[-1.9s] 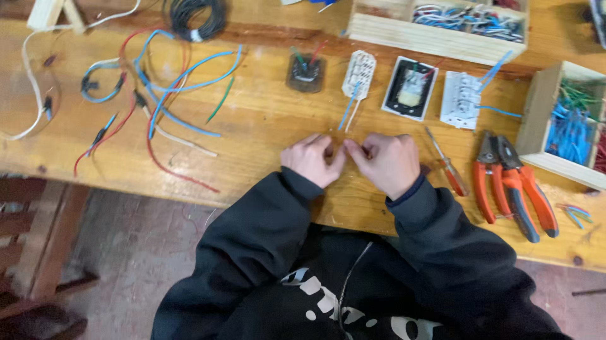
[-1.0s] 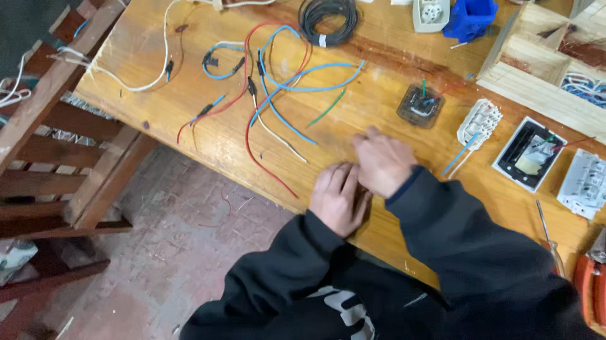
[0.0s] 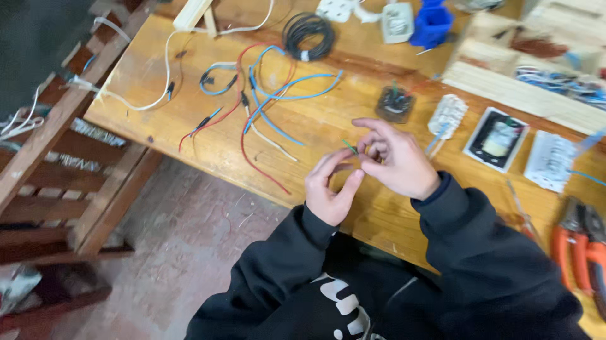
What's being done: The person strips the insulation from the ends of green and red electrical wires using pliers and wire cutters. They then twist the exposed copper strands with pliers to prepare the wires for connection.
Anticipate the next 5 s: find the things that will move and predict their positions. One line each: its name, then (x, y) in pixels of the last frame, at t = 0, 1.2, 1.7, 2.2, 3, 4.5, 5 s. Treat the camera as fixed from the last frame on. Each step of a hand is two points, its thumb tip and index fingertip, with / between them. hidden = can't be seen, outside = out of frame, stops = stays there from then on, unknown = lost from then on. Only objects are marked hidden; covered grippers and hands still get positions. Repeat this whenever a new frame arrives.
green wire: (351, 149) (458, 204) (464, 207) (475, 210) (497, 239) (510, 242) hidden
orange and grey pliers: hidden outside outside outside (565, 267) (543, 270) (552, 269)
left hand: (362, 171)/(353, 151) (473, 209)/(479, 212) (480, 210)/(487, 213) (490, 212)/(497, 218) (519, 246)/(518, 258) (516, 242)/(524, 248) (516, 245)/(522, 250)
right hand: (365, 164)/(355, 119) (588, 262)/outside (599, 281)/outside (578, 274)/(577, 266) (525, 268)/(532, 261) (522, 277)/(540, 240) (524, 278)/(539, 238)

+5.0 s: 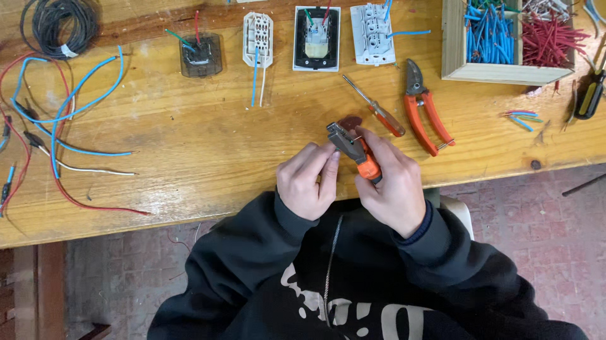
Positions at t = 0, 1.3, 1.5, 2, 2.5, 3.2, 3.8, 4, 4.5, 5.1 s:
green wire: hidden (338, 148) (338, 148) (340, 148) (341, 149) (303, 162) (280, 148) (253, 130) (267, 138) (299, 143)
orange and grey pliers: (363, 159) (362, 159) (361, 160) (364, 158) (380, 149) (348, 200) (343, 223) (353, 178) (345, 144) (348, 139)
short green wire offcut: hidden hidden hidden hidden hidden hidden (314, 169) (295, 121) (315, 130) (360, 94)
left hand: (332, 151)/(342, 151) (334, 150)/(343, 148) (334, 151)/(344, 151) (337, 153)/(345, 153) (336, 151)/(347, 148) (322, 178)/(337, 182) (313, 164)/(319, 159) (288, 118)/(291, 112) (307, 127)/(309, 119) (338, 135)/(338, 128)
right hand: (366, 172)/(355, 129) (352, 167)/(364, 127) (350, 168)/(362, 126) (354, 169)/(363, 157) (361, 159)/(373, 153) (337, 217)/(356, 210) (335, 234)/(343, 223) (356, 196)/(359, 182) (339, 161)/(352, 129) (362, 123)/(361, 124)

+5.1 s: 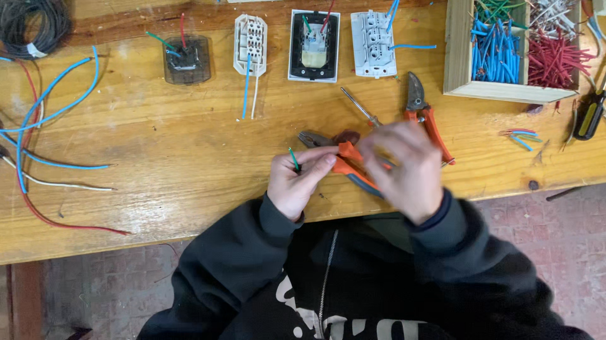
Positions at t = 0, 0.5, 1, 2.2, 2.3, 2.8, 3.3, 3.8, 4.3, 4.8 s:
green wire: (295, 161) (310, 139) (318, 141) (324, 153) (324, 149) (355, 149) (342, 156) (318, 141) (318, 144) (312, 145)
orange and grey pliers: (347, 159) (347, 159) (347, 161) (353, 165) (353, 165) (371, 152) (377, 144) stops
orange-handled pruning shears: (420, 110) (420, 110) (420, 110) (419, 121) (419, 122) (432, 127) (456, 126) (410, 123) (404, 134) (412, 125)
short green wire offcut: (362, 111) (396, 83) stops
left hand: (338, 155)/(338, 147) (301, 140)/(316, 146) (317, 150)/(324, 144) (319, 155)/(332, 161) (320, 153)/(334, 161) (356, 153)/(371, 156) (340, 149)/(356, 151) (315, 148)/(328, 149) (314, 149)/(328, 151) (306, 147)/(322, 148)
right hand: (364, 145)/(363, 146) (405, 85)/(403, 83) (365, 161)/(363, 158) (417, 145)/(438, 117) (419, 146)/(435, 119) (435, 155)/(437, 122) (480, 137)/(427, 114) (431, 139)/(406, 112) (429, 144)/(400, 127) (407, 149)/(395, 126)

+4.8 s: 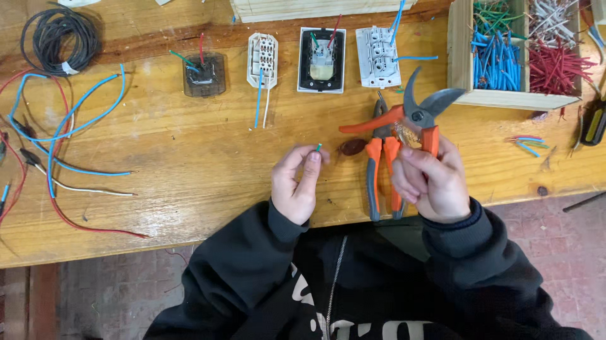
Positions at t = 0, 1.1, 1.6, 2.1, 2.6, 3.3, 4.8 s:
green wire: (318, 149) (308, 184) (308, 183) (308, 180) (311, 183) (313, 179) (340, 184)
orange-handled pruning shears: (413, 127) (363, 182) (360, 184) (359, 186) (359, 184) (360, 186) (372, 195)
left hand: (313, 150)/(328, 152) (331, 172)/(332, 169) (327, 168)/(332, 169) (324, 166)/(328, 163) (325, 166)/(327, 163) (325, 168)/(329, 167) (335, 186)/(346, 183)
right hand: (410, 151)/(397, 129) (357, 192)/(350, 155) (360, 192)/(348, 163) (360, 192)/(346, 164) (359, 191)/(347, 164) (365, 195)/(349, 167) (369, 192)/(357, 173)

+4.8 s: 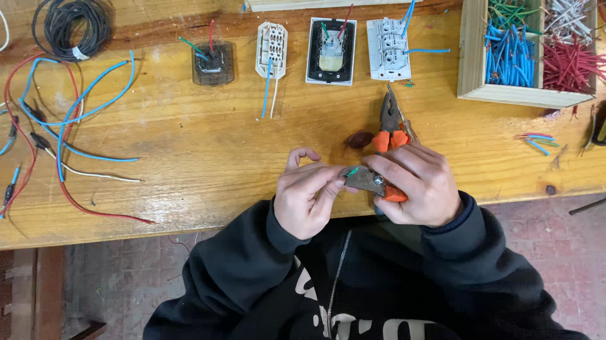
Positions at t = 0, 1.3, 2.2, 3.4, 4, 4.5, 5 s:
green wire: (348, 175) (339, 162) (340, 159) (346, 156) (349, 184) (345, 165) (356, 212)
orange-handled pruning shears: (382, 185) (391, 167) (372, 179) (374, 176) (381, 192) (376, 180) (386, 209)
left hand: (344, 176)/(355, 174) (345, 165)/(345, 159) (348, 169)/(333, 162) (340, 160)/(344, 158) (342, 182)/(353, 187) (336, 169)/(341, 167) (353, 217)/(358, 226)
right hand: (377, 184)/(366, 164) (392, 173)/(377, 140) (379, 186)/(355, 156) (374, 183)/(358, 154) (376, 186)/(366, 168) (376, 177)/(364, 160) (371, 205)/(359, 186)

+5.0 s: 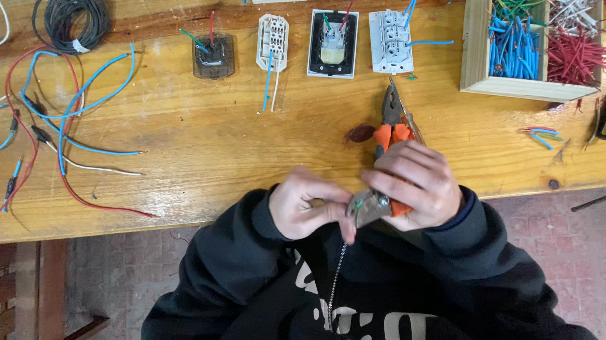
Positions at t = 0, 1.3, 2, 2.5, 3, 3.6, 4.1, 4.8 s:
green wire: (356, 206) (351, 172) (354, 175) (352, 171) (352, 168) (356, 170) (349, 171) (353, 164)
orange-handled pruning shears: (386, 203) (383, 182) (388, 182) (391, 178) (386, 179) (388, 182) (393, 171) (478, 141)
left hand: (353, 211)/(359, 220) (358, 182)/(352, 174) (345, 176)/(354, 175) (355, 181)/(352, 169) (346, 172)/(355, 166) (347, 178)/(361, 183) (345, 178)/(357, 152) (353, 167)/(361, 171)
right hand: (371, 199)/(360, 180) (378, 174)/(369, 162) (381, 176)/(371, 160) (384, 171)/(375, 155) (377, 175)/(370, 156) (385, 177)/(370, 160) (387, 176)/(376, 151) (464, 146)/(456, 122)

